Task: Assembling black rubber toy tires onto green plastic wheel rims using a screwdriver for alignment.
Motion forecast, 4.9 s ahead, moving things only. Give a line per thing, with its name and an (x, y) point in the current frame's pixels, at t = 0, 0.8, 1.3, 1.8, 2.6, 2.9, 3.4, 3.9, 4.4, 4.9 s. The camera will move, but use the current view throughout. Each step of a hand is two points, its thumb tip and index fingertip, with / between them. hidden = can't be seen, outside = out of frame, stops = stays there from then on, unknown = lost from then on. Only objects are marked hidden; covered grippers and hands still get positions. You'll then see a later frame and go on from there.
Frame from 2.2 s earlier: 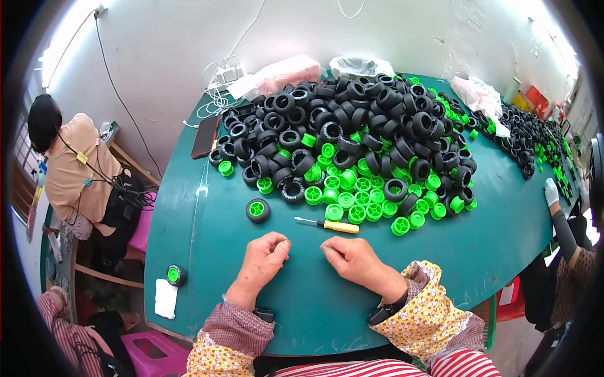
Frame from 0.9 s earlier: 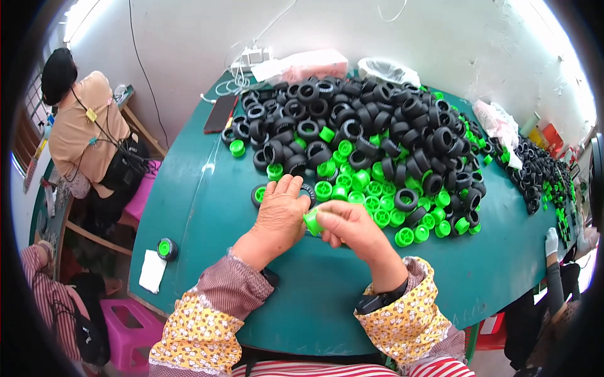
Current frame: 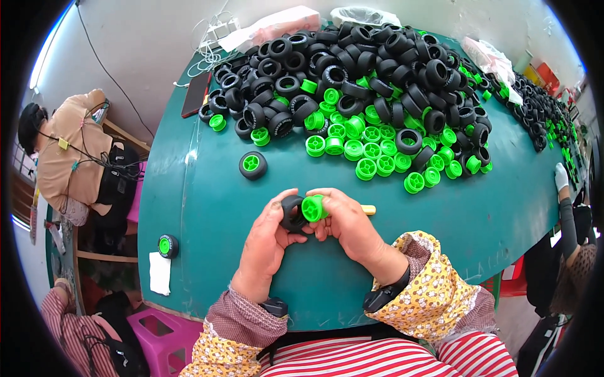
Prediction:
black rubber toy tire: (293, 213) (285, 214) (290, 209) (295, 220) (287, 220) (286, 225) (291, 224) (290, 215) (303, 220) (312, 233)
green plastic wheel rim: (314, 208) (302, 218) (298, 229) (303, 222) (296, 222) (294, 227) (300, 225) (300, 223) (302, 234) (302, 240)
left hand: (273, 203)/(294, 192) (293, 212)/(298, 201) (278, 208)/(298, 205) (284, 207)/(300, 202) (304, 225)/(302, 206) (305, 230)/(299, 208) (302, 223)/(310, 205) (285, 212)/(294, 199) (289, 211)/(307, 202) (296, 215)/(316, 218)
right hand: (327, 196)/(308, 200) (301, 227)/(303, 218) (300, 231)/(292, 207) (305, 222)/(300, 209) (305, 218)/(296, 205) (304, 222)/(291, 211) (308, 212)/(292, 208) (304, 218)/(302, 206) (300, 228)/(306, 224) (301, 232)/(310, 225)

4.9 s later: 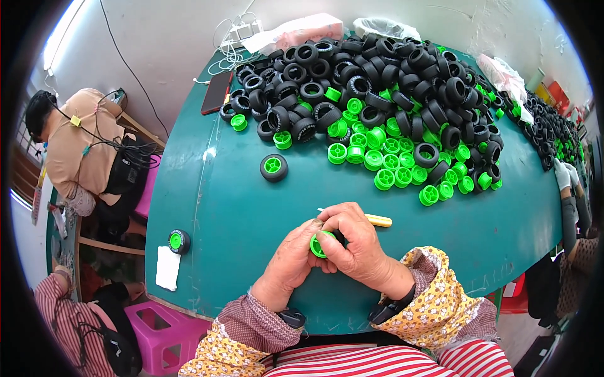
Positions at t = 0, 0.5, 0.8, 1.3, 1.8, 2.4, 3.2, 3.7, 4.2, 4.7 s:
black rubber toy tire: (332, 238) (333, 240) (331, 238) (323, 225) (324, 225) (316, 225) (327, 229) (317, 196) (315, 209) (317, 216)
green plastic wheel rim: (321, 245) (322, 245) (323, 242) (325, 233) (324, 233) (320, 231) (325, 239) (318, 200) (321, 215) (322, 220)
yellow-handled screwdriver: (370, 220) (370, 220) (370, 220) (327, 201) (376, 223) (364, 218) stops
right hand: (321, 236)/(329, 230) (323, 239)/(329, 232) (324, 237)/(332, 229) (327, 221)/(323, 212) (325, 224)/(321, 211) (328, 226)/(314, 216) (326, 233)/(317, 211) (319, 197)/(315, 186) (326, 197)/(314, 192) (329, 206)/(321, 198)

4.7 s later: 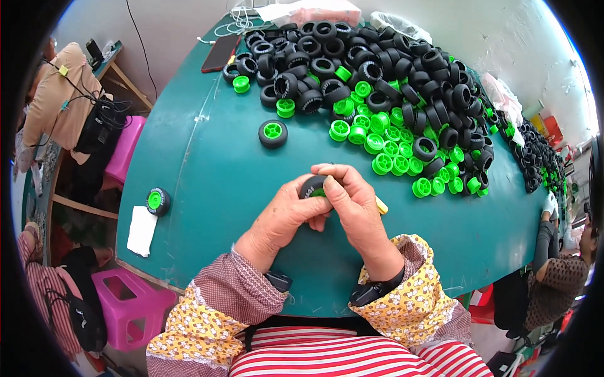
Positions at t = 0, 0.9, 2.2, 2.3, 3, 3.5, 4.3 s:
black rubber toy tire: (314, 188) (320, 192) (299, 182) (299, 183) (303, 180) (310, 184) (309, 187)
green plastic wheel rim: (319, 192) (326, 196) (306, 188) (305, 188) (309, 184) (316, 188) hidden
left hand: (332, 197)/(333, 191) (338, 205)/(340, 186) (319, 191)/(318, 181) (318, 192)/(319, 180) (321, 183)/(319, 179) (330, 191)/(328, 186) (325, 201)/(315, 182)
right hand: (330, 178)/(320, 169) (339, 173)/(318, 181) (313, 166)/(298, 171) (313, 166)/(298, 172) (311, 173)/(302, 165) (321, 166)/(305, 174) (319, 171)/(305, 175)

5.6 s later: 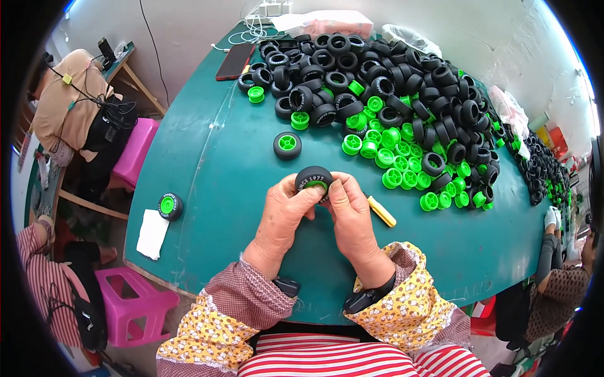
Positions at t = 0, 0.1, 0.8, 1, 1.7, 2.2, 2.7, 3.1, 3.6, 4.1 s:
black rubber toy tire: (314, 182) (313, 185) (322, 196) (324, 191) (321, 198) (321, 194) (321, 198) (319, 196) (320, 195) (323, 199)
green plastic wheel rim: (315, 188) (315, 189) (328, 200) (328, 194) (328, 203) (327, 197) (326, 203) (324, 201) (327, 199) (330, 203)
left hand: (317, 185)/(322, 183) (322, 184)/(325, 180) (335, 202)/(334, 187) (337, 199)/(336, 189) (338, 212)/(332, 194) (341, 203)/(337, 193) (338, 208)/(335, 209) (336, 207)/(334, 211) (340, 202)/(338, 201) (346, 207)/(341, 210)
right hand: (336, 181)/(323, 177) (337, 181)/(322, 176) (337, 181)/(319, 184) (344, 177)/(323, 177) (335, 183)/(321, 187) (340, 179)/(321, 180) (340, 183)/(324, 182) (332, 185)/(319, 184) (335, 180)/(319, 187) (337, 180)/(321, 189)

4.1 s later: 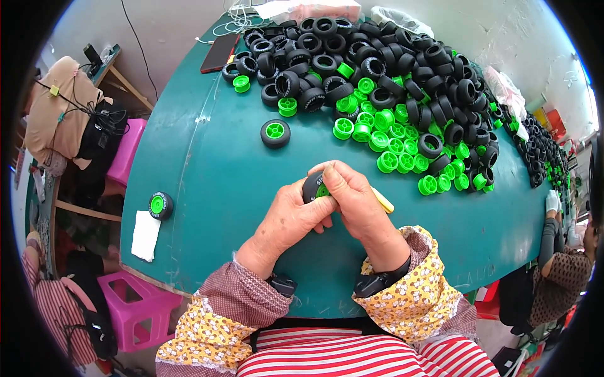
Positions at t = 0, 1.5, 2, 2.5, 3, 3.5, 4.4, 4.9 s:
black rubber toy tire: (314, 188) (312, 186) (309, 176) (313, 183) (308, 178) (325, 180) (313, 182) (315, 186)
green plastic wheel rim: (322, 191) (318, 190) (316, 180) (318, 188) (312, 183) (331, 184) (317, 187) (320, 191)
left hand: (338, 195)/(334, 197) (331, 193)/(330, 193) (325, 182)/(325, 176) (329, 191)/(322, 182) (325, 184)/(322, 172) (339, 189)/(333, 176) (333, 187)/(328, 181) (332, 194)/(328, 181)
right hand: (328, 167)/(312, 177) (324, 167)/(313, 177) (326, 164)/(311, 171) (332, 166)/(313, 175) (329, 166)/(311, 169) (347, 158)/(328, 171) (326, 169)/(314, 169) (323, 172)/(314, 173)

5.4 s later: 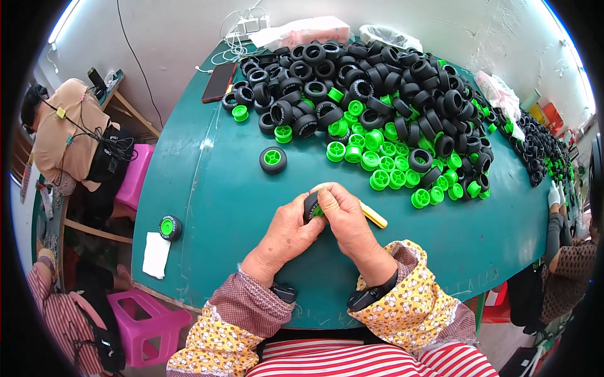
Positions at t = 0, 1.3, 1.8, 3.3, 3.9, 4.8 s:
left hand: (323, 215)/(320, 202) (330, 223)/(327, 215) (334, 219)/(326, 208) (332, 218)/(324, 210) (325, 217)/(321, 207) (329, 217)/(327, 196)
right hand: (320, 189)/(311, 195) (309, 203)/(305, 204) (311, 196)/(307, 200) (313, 196)/(307, 201) (310, 200)/(304, 199) (324, 188)/(305, 197)

